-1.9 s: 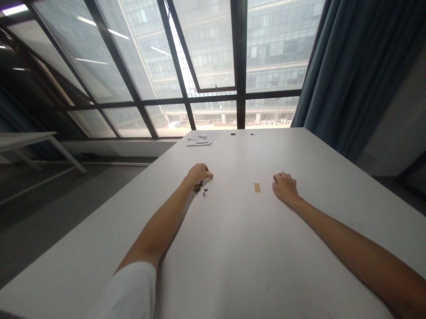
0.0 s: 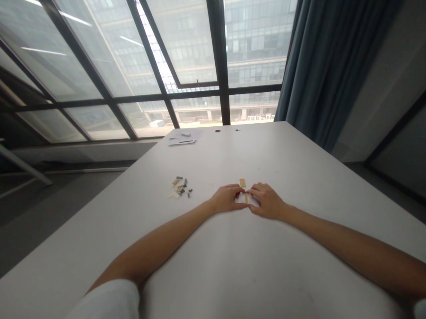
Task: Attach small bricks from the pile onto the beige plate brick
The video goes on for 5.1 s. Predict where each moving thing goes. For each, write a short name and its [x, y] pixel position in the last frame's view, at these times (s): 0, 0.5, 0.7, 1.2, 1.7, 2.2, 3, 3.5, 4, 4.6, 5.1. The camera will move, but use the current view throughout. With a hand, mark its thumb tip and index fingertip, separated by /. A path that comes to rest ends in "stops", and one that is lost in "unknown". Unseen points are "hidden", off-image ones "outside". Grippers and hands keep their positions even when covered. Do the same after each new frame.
thin tan brick: [246, 198] [247, 200] [247, 200] [253, 192] [254, 175] [251, 181] [246, 182] stops
left hand: [247, 206]/[246, 195] [249, 206]/[245, 197] [248, 206]/[244, 199] [248, 204]/[246, 200] [237, 184]/[237, 185] [234, 182]/[236, 181] stops
right hand: [250, 205]/[246, 196] [250, 205]/[248, 198] [250, 206]/[248, 198] [255, 195]/[255, 189] [255, 178]/[256, 173] [253, 184]/[253, 179] [249, 186]/[248, 180] stops

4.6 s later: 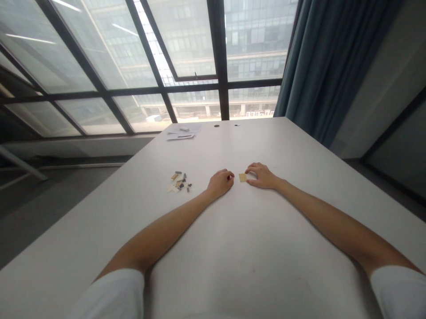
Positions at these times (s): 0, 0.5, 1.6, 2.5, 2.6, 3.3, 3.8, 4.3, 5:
left hand: [232, 178]/[234, 178] [231, 178]/[234, 178] [231, 178]/[234, 178] [231, 179]/[234, 178] [231, 179]/[234, 178] [232, 179]/[234, 178] [231, 179]/[234, 178] [224, 171]/[224, 174] [179, 182]/[179, 176]
right hand: [247, 181]/[246, 175] [247, 180]/[246, 175] [264, 164]/[262, 157] [262, 167]/[261, 167] stops

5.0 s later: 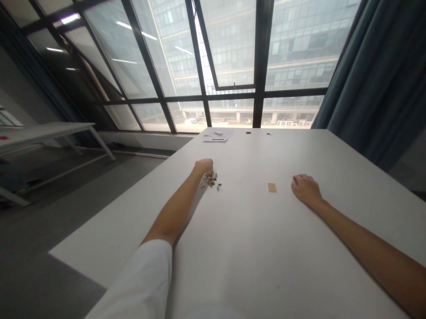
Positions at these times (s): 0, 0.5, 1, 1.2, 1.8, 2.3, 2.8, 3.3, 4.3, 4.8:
small cream brick: hidden hidden hidden [220, 173] [265, 183] [268, 185] [269, 186] [269, 187] stops
left hand: [210, 179]/[210, 173] [214, 178]/[212, 172] [216, 179]/[214, 173] [218, 174]/[215, 172] [268, 182]/[262, 183] [271, 185]/[264, 187] [271, 184]/[266, 188] [266, 191]/[268, 183] stops
right hand: [294, 181]/[293, 179] [295, 181]/[294, 179] [295, 181]/[294, 178] [295, 181]/[294, 178] [290, 177]/[289, 172] [270, 191]/[270, 182] [272, 189]/[271, 183] [273, 190]/[271, 185] stops

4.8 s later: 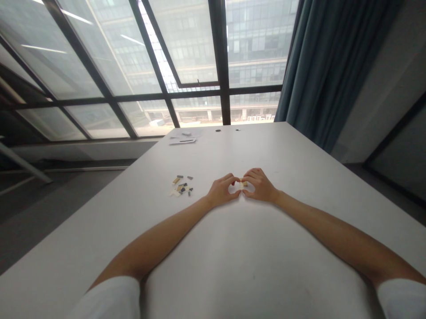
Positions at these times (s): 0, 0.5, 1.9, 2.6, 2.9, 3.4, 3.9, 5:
small cream brick: [241, 186] [241, 186] [241, 185] [241, 185] [242, 185] [241, 185] [242, 185] [252, 179]
left hand: [239, 191]/[240, 183] [239, 191]/[239, 183] [239, 190]/[239, 183] [240, 190]/[239, 183] [239, 190]/[240, 183] [240, 190]/[240, 183] [240, 190]/[240, 183] [235, 182]/[238, 184]
right hand: [244, 189]/[242, 184] [244, 189]/[242, 184] [243, 189]/[242, 184] [244, 189]/[242, 184] [244, 189]/[241, 184] [244, 189]/[242, 184] [244, 188]/[242, 183] [252, 182]/[253, 179]

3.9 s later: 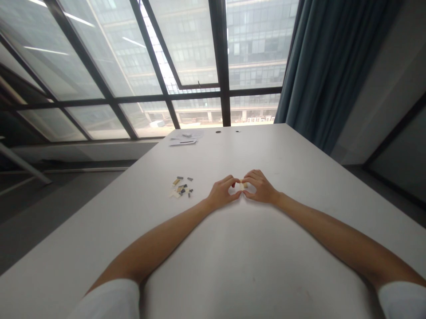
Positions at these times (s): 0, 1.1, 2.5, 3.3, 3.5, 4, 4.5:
small cream brick: [242, 187] [251, 181] [249, 184] stops
left hand: [240, 192]/[240, 184] [235, 183]/[238, 185] stops
right hand: [244, 190]/[242, 185] [252, 183]/[253, 180] [251, 185]/[250, 183] [251, 186]/[250, 183] [251, 186]/[250, 183] [250, 186]/[249, 183] [253, 182]/[251, 182]

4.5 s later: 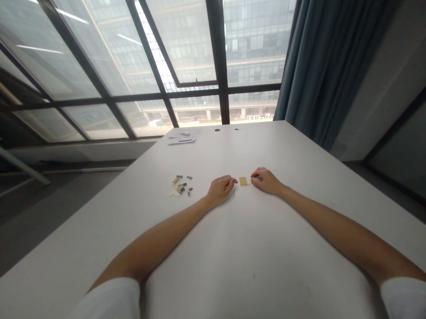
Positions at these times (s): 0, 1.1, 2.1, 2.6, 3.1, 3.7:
left hand: [234, 179]/[237, 184] [234, 179]/[237, 184] [236, 183]/[239, 187] [243, 202]/[249, 200] stops
right hand: [252, 180]/[251, 179] [252, 180]/[251, 182] [260, 170]/[256, 167] [263, 174]/[257, 169] stops

